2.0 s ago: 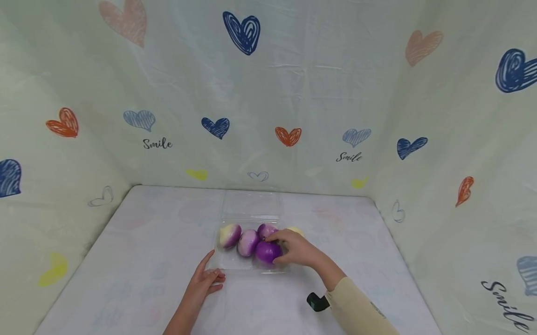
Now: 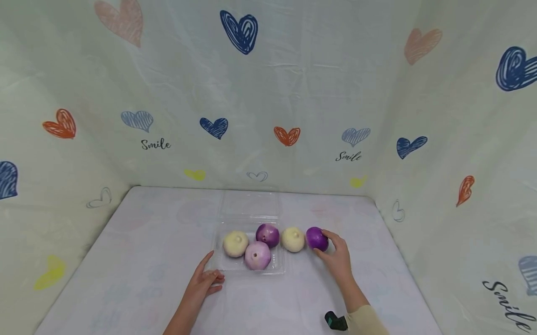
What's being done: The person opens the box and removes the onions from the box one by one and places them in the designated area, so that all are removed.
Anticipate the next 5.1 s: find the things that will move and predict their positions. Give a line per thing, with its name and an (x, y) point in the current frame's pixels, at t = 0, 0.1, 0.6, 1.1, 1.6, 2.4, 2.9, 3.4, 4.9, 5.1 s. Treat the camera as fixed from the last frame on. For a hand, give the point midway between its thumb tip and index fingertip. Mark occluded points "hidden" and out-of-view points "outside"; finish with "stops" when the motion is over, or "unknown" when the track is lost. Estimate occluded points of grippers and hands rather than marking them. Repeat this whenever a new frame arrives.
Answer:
right hand: (317, 242) (317, 243) (316, 245) (315, 246) (314, 246) (313, 244) (292, 239) (273, 239) (263, 236) (263, 235)

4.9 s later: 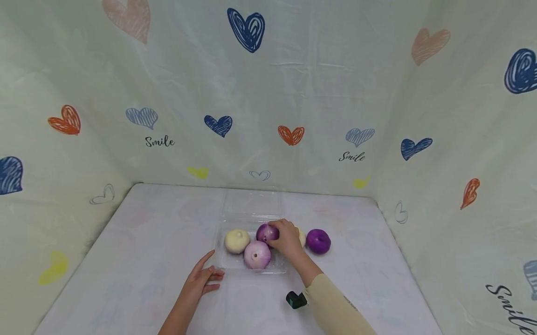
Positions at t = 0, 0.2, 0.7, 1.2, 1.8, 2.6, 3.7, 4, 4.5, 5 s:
purple and off-white onion: (268, 234) (268, 234) (275, 229) (287, 231) (310, 232) (341, 234) (349, 238) (347, 239) (345, 242) (345, 245)
right hand: (265, 235) (265, 234) (275, 227) (285, 231) (309, 232) (340, 234) (350, 240) (348, 241) (345, 241) (346, 245)

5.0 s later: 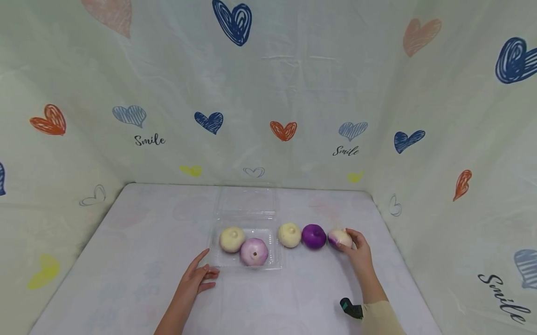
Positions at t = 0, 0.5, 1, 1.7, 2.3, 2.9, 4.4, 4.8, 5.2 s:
right hand: (342, 240) (340, 242) (339, 240) (339, 238) (312, 234) (275, 243) (253, 251) stops

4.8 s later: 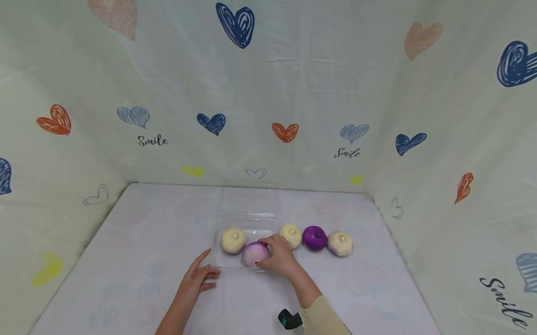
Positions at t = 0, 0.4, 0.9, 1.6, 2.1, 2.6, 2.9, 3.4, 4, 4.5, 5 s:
purple and pale pink onion: (256, 255) (256, 253) (271, 241) (294, 247) (313, 250) (332, 249) (347, 248) (365, 249) stops
right hand: (255, 256) (255, 254) (269, 243) (289, 248) (308, 252) (326, 249) (343, 246) (363, 244) (371, 241) (368, 242) (367, 248)

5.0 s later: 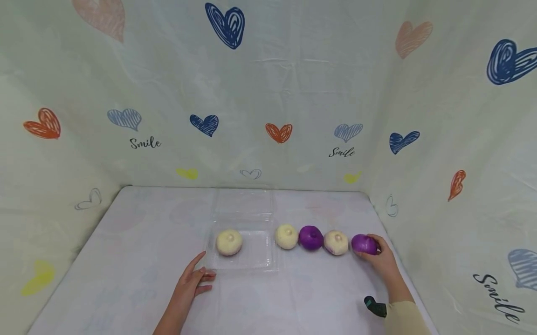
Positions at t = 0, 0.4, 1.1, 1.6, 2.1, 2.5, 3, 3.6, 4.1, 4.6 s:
right hand: (363, 247) (361, 247) (360, 247) (360, 245) (340, 235) (314, 237) (288, 244) (258, 251) (243, 250) (230, 246)

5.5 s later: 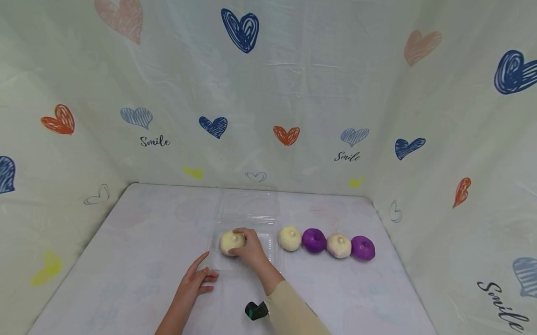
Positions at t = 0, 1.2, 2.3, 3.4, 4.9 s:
cream onion with purple underside: (232, 243) (237, 243) (279, 228) (329, 224) (382, 239)
right hand: (227, 244) (233, 243) (279, 229) (331, 226) (387, 242)

